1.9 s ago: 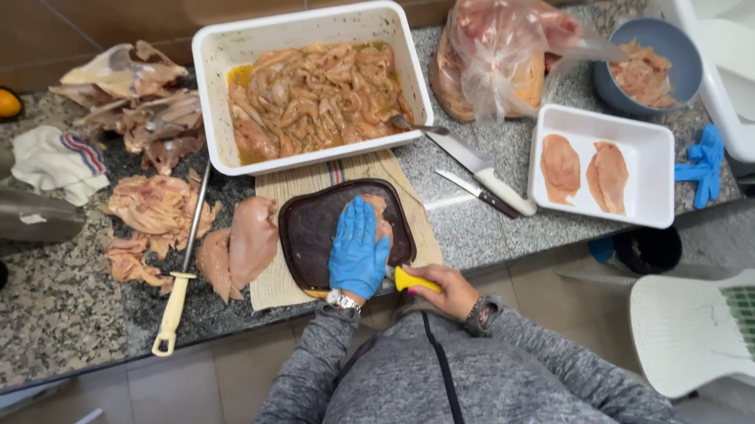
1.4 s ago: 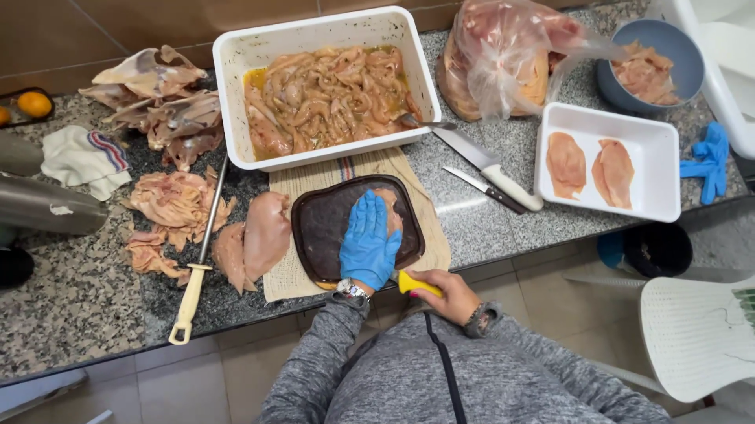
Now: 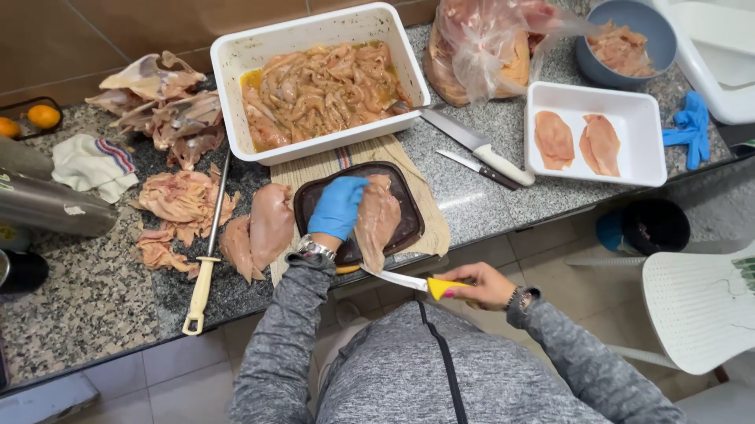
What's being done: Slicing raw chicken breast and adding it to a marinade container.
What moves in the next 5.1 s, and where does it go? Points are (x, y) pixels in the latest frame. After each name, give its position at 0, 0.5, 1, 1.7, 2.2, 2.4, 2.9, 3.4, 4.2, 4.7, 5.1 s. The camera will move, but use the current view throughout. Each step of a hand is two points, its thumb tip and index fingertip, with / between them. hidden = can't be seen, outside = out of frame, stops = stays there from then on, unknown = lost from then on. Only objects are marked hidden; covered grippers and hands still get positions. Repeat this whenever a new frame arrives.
yellow-handled knife: (429, 286) (495, 247) (455, 218) (454, 201) (463, 212) (465, 215) (470, 209) (445, 210) (400, 184) (411, 198) (403, 202)
thin raw chicken slice: (353, 203) (362, 210) (293, 200) (239, 64) (225, 41) (239, 57) (250, 100) stops
left hand: (361, 188)/(362, 179) (372, 212)/(361, 208) (282, 186)/(279, 174) (238, 39)/(228, 34) (214, 10)/outside (226, 28)/(226, 27) (303, 156)/(313, 151) (388, 182)/(363, 142) (402, 213)/(373, 175) (402, 209)/(378, 171) (401, 206)/(373, 169)
right hand: (448, 293)/(435, 279) (501, 276)/(496, 260) (464, 231)/(473, 214) (463, 217)/(473, 202) (471, 228)/(482, 214) (473, 231)/(483, 218) (486, 222)/(483, 215) (463, 228)/(457, 204) (419, 193)/(410, 176) (430, 207)/(420, 191) (416, 213)/(409, 196)

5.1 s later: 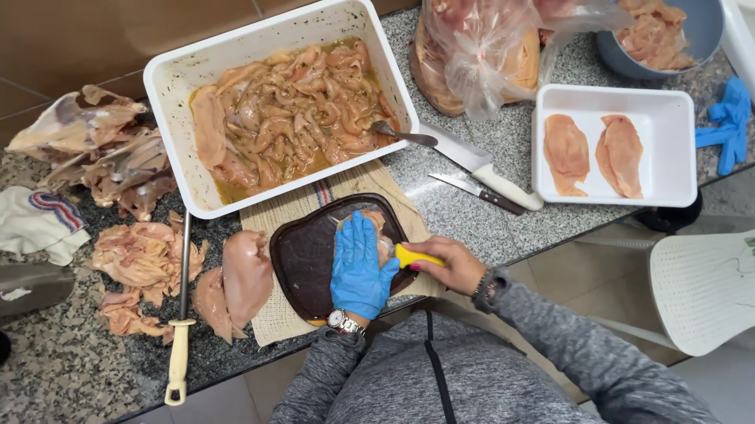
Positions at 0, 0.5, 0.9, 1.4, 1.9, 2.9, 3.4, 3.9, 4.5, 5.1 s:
yellow-handled knife: (400, 253) (410, 279) (393, 265) (399, 283) (400, 304) (486, 326) (446, 288) (383, 318) (447, 262) (460, 232)
thin raw chicken slice: hidden hidden hidden hidden hidden hidden (353, 286) (305, 336) (229, 278) (189, 174)
left hand: (398, 258)/(364, 219) (392, 253)/(368, 218) (389, 249)/(363, 216) (393, 252)/(371, 218) (396, 257)/(374, 222) (365, 248)/(354, 228) (357, 293)/(356, 275) (269, 357)/(280, 337) (213, 274)/(228, 249) (175, 146)/(168, 132)
right hand: (416, 266)/(407, 245) (429, 295)/(419, 270) (408, 277)/(395, 255) (414, 303)/(404, 278) (413, 326)/(410, 303) (489, 365)/(491, 338) (455, 324)/(458, 295) (399, 345)/(390, 316) (458, 292)/(468, 273) (425, 147)/(405, 134)

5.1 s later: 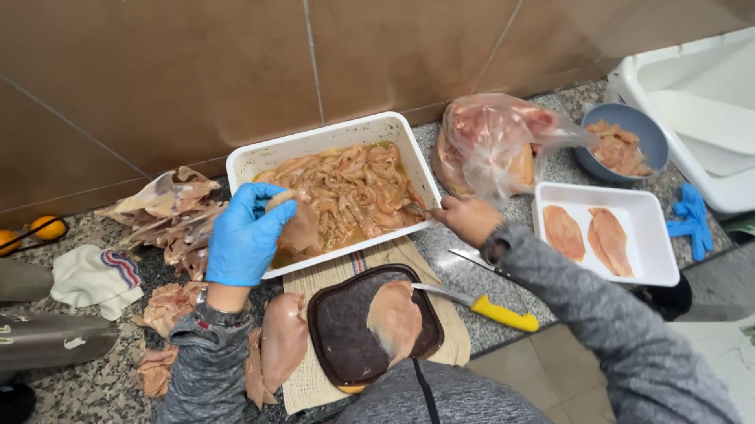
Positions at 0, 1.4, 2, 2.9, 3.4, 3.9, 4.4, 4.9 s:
metal fork: (425, 212) (374, 180) (401, 209) (385, 221) (422, 182) (375, 185) (331, 187) (299, 174)
thin raw chicken slice: (296, 224) (323, 177) (377, 217) (347, 235) (375, 218) hidden hidden hidden
left hand: (288, 205)/(282, 196) (328, 179)/(312, 181) (354, 219)/(349, 216) (218, 275)/(217, 277) (214, 271)/(213, 272) (212, 295)/(212, 287) (276, 282)/(257, 272) (265, 279)/(256, 274)
right hand: (451, 222)/(434, 212) (398, 172)/(390, 172) (417, 204)/(413, 202) (405, 215)/(396, 214) (443, 186)/(436, 184) (376, 191)/(372, 186) (348, 199)/(346, 190) (313, 178)/(300, 169)

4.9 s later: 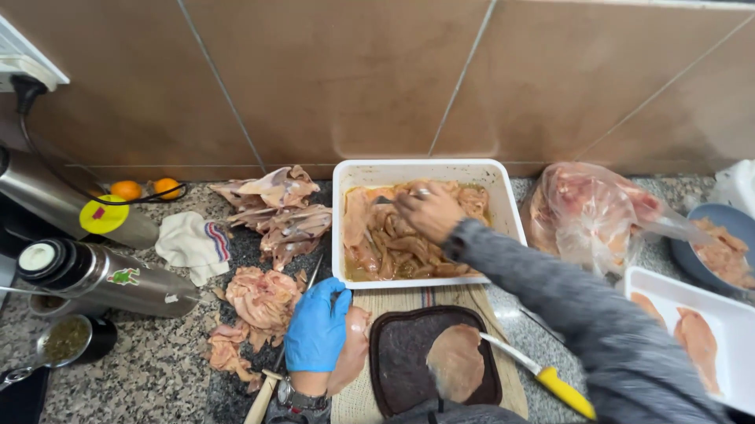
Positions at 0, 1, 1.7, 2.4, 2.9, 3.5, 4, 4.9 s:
metal fork: (392, 200) hidden (418, 170) (373, 204) hidden hidden hidden hidden
thin raw chicken slice: (356, 217) hidden (375, 176) hidden hidden hidden hidden hidden
left hand: (347, 296)/(338, 287) (338, 289)/(332, 282) (342, 280)/(337, 272) (331, 297)/(325, 287) (367, 308)/(357, 282) (361, 313)/(348, 288) stops
right hand: (408, 209)/(397, 197) (406, 201)/(401, 195) (444, 188)/(434, 182) (398, 217)/(393, 213) (452, 231)/(455, 229) (430, 261)/(421, 260) (513, 243)/(516, 247) (480, 220)/(481, 225)

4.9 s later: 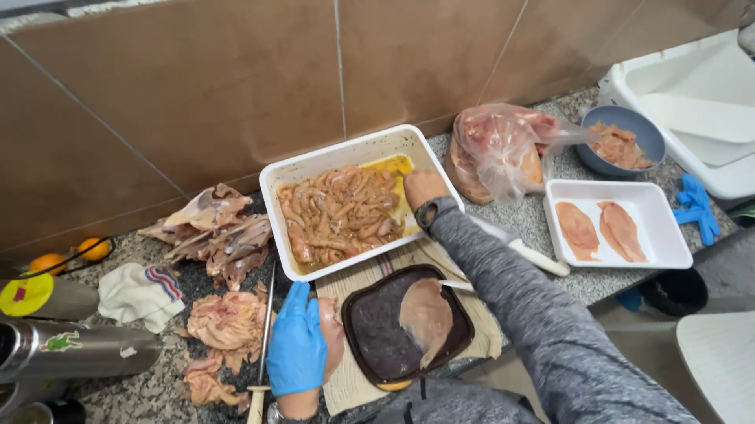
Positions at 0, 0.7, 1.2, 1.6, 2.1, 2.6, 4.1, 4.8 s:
yellow-handled knife: (460, 286) (460, 286) (518, 307) (529, 301) (557, 301) (533, 279) (519, 304) (541, 351)
metal fork: hidden (317, 239) (306, 266) stops
left hand: (315, 304)/(302, 286) (271, 322)/(255, 300) (397, 341)/(392, 331) (464, 320)/(439, 275) (472, 316)/(436, 283) (477, 312)/(441, 283) (473, 308)/(443, 278) (471, 307)/(445, 278)
right hand: (411, 184)/(413, 189) (317, 261)/(318, 254) (478, 298)/(483, 291) (522, 318)/(529, 299) (521, 318)/(510, 300) (500, 299)/(486, 284) (493, 327)/(479, 311) (504, 362)/(491, 342)

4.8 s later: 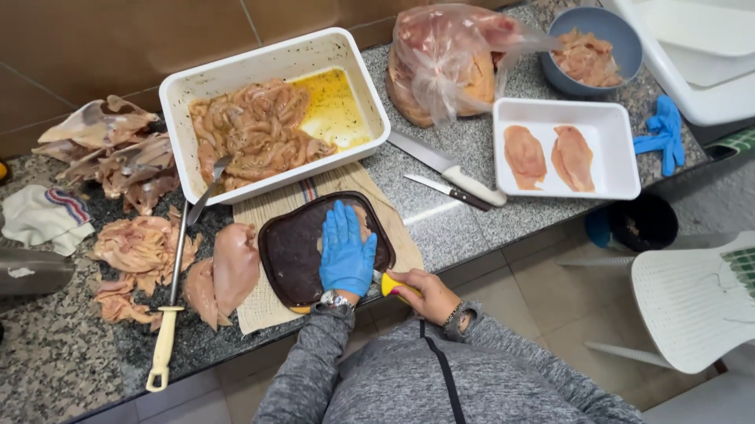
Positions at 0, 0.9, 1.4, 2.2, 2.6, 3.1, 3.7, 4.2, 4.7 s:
yellow-handled knife: (385, 280) (479, 303) (447, 266) (393, 275) (352, 275) (367, 300) (435, 280) (474, 271) (452, 256)
thin raw chicken slice: hidden (360, 241) (355, 224) (326, 249) (315, 259) (289, 261) (316, 99) (342, 98) (325, 89)
left hand: (373, 236)/(348, 206) (345, 216)/(336, 214) (351, 221)/(342, 220) (323, 244)/(299, 239) (302, 251)/(288, 247) (280, 247)/(264, 236) (302, 78)/(293, 61) (340, 69)/(341, 53) (262, 51)/(261, 54)
right hand: (396, 290)/(388, 271) (495, 320)/(485, 304) (466, 279)/(455, 260) (406, 292)/(401, 266) (363, 289)/(358, 265) (380, 319)/(377, 294) (442, 307)/(446, 278) (477, 293)/(489, 274) (456, 283)/(465, 256)

